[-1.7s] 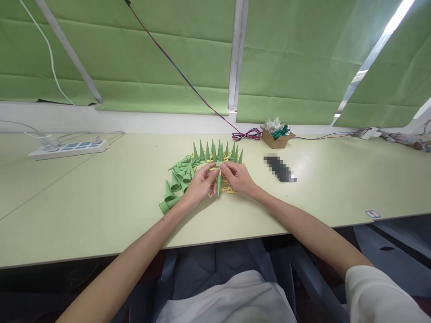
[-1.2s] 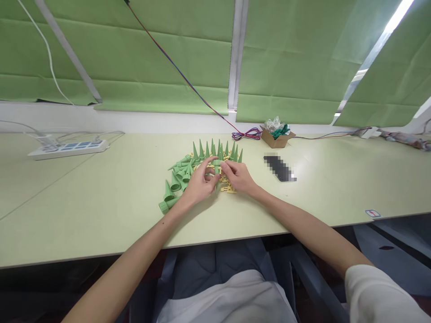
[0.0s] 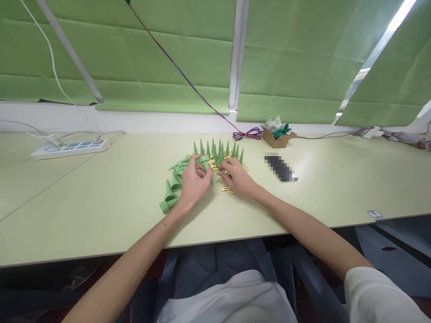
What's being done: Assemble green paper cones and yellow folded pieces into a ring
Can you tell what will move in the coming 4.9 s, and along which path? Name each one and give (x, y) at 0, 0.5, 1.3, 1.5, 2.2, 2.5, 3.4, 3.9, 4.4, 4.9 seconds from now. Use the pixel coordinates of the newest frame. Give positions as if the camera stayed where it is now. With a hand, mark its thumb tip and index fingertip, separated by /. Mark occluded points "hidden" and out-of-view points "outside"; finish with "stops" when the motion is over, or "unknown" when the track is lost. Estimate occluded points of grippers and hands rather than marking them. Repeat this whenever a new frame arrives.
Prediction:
green paper cone: (203, 160) (215, 180) (216, 188) (216, 188) (216, 188) (216, 188) (216, 188) (217, 183) (215, 182) (212, 177)
small yellow folded paper piece: (218, 171) (226, 159) (221, 164) (218, 165) (215, 169) (215, 169) (220, 165) (220, 166) (220, 166) (224, 161)
left hand: (212, 168)/(205, 157) (218, 185)/(218, 175) (218, 171)/(218, 169) (216, 165)/(216, 172) (215, 165)/(214, 174) (215, 165)/(214, 175) (215, 171)/(216, 170) (218, 188)/(223, 174) (217, 188)/(221, 176) (213, 180)/(218, 170)
right hand: (220, 173)/(219, 174) (228, 161)/(226, 163) (224, 165)/(224, 166) (221, 168)/(222, 169) (217, 170)/(216, 170) (218, 169)/(216, 171) (223, 164)/(221, 168) (223, 165)/(222, 169) (222, 165)/(222, 169) (225, 161)/(224, 166)

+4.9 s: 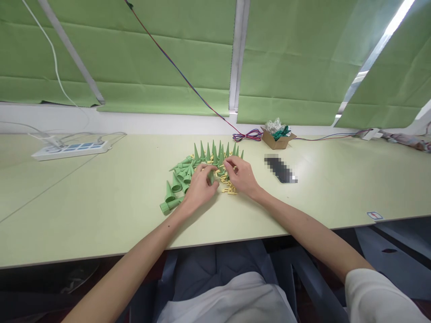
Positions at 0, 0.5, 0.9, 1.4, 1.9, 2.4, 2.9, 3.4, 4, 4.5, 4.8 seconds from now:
small yellow folded paper piece: (224, 162) (222, 165) (220, 166) (219, 168) (219, 168) (219, 168) (220, 168) (221, 169) (219, 170) (221, 169) (217, 172)
left hand: (214, 182)/(218, 171) (214, 180)/(217, 170) (215, 180)/(219, 169) (220, 174)/(220, 169) (221, 175)/(220, 170) (221, 174)/(221, 170) (221, 173)/(221, 170) (223, 175)/(222, 171) (221, 174)/(220, 170) stops
right hand: (226, 162)/(224, 167) (225, 165)/(224, 170) (223, 166)/(222, 171) (221, 167)/(221, 171) (221, 167)/(221, 173) (221, 166)/(225, 173) (221, 167)/(222, 172) (221, 163)/(230, 175) (219, 168)/(223, 173) (220, 165)/(229, 177) (219, 170)/(220, 172)

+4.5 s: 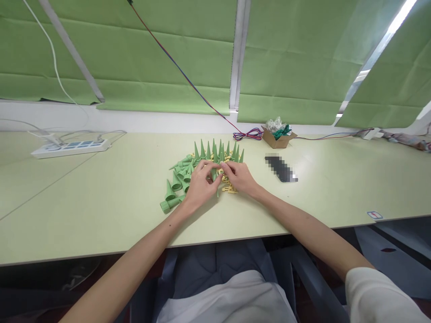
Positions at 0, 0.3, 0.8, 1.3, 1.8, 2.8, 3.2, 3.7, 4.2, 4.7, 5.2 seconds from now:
right hand: (221, 164)/(229, 176) (220, 169)/(220, 171) (221, 164)/(230, 176) (220, 168)/(222, 173) (221, 164)/(230, 176) (221, 165)/(230, 176) (219, 169)/(221, 173) (221, 167)/(229, 177) (218, 169)/(221, 175) (221, 168)/(228, 176) (221, 165)/(229, 177)

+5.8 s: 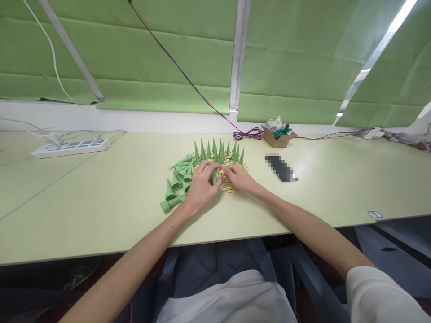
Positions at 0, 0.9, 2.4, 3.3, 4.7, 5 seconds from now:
green paper cone: (215, 178) (215, 182) (214, 187) stops
left hand: (220, 176)/(222, 169) (219, 183)/(221, 178) (204, 186)/(192, 187) (200, 191)/(196, 194) (211, 182)/(204, 187) (213, 178)/(200, 185)
right hand: (219, 164)/(232, 177) (226, 158)/(232, 172) (218, 169)/(229, 178) (226, 167)/(228, 174) (228, 180)/(227, 184) (227, 179)/(227, 183)

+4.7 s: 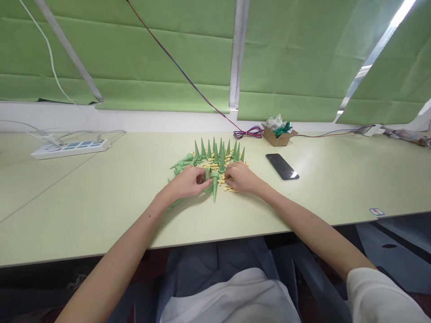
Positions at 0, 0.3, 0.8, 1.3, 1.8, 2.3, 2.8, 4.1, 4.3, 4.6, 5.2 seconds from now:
green paper cone: (207, 174) (207, 171) (208, 168) (207, 165) (206, 164) (205, 164) (206, 165) (209, 167) (210, 166) (208, 165) (208, 163)
left hand: (212, 181)/(205, 186) (213, 177)/(201, 184) (216, 172)/(201, 181) (216, 167)/(203, 176) (216, 168)/(212, 170) (215, 166)/(207, 171) (219, 168)/(211, 171) (219, 169)/(215, 174) (220, 169)/(216, 175) (218, 166)/(214, 172) (216, 163)/(209, 175)
right hand: (229, 179)/(228, 183) (228, 178)/(228, 182) (227, 175)/(227, 179) (222, 168)/(222, 170) (219, 169)/(218, 171) (217, 173)/(213, 168) (218, 174)/(214, 168) (221, 171)/(221, 178) (221, 170)/(224, 178) (219, 168)/(223, 177) (218, 171)/(226, 180)

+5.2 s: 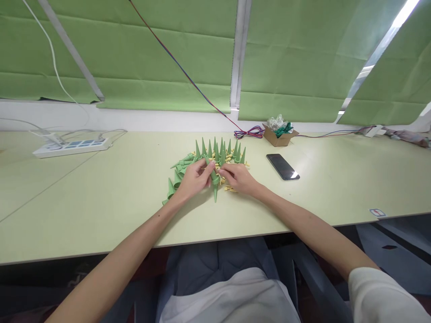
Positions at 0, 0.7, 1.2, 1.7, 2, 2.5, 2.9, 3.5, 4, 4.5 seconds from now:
green paper cone: (209, 162) (218, 164) (220, 170) (219, 164) (217, 163) (217, 166) (218, 170) (218, 162) stops
left hand: (217, 162)/(209, 174) (206, 155)/(208, 169) (219, 164)/(216, 181) (222, 173)/(210, 178) (221, 171)/(211, 177) (217, 160)/(216, 175) (220, 165)/(214, 177) (219, 168)/(217, 167) (217, 161)/(217, 178) (223, 169)/(215, 176)
right hand: (219, 171)/(227, 179) (226, 159)/(231, 171) (225, 162)/(228, 171) (226, 161)/(235, 172) (226, 160)/(233, 171) (225, 160)/(228, 170) (223, 163)/(230, 172) (224, 159)/(231, 171) (224, 161)/(226, 169) (223, 162)/(225, 168)

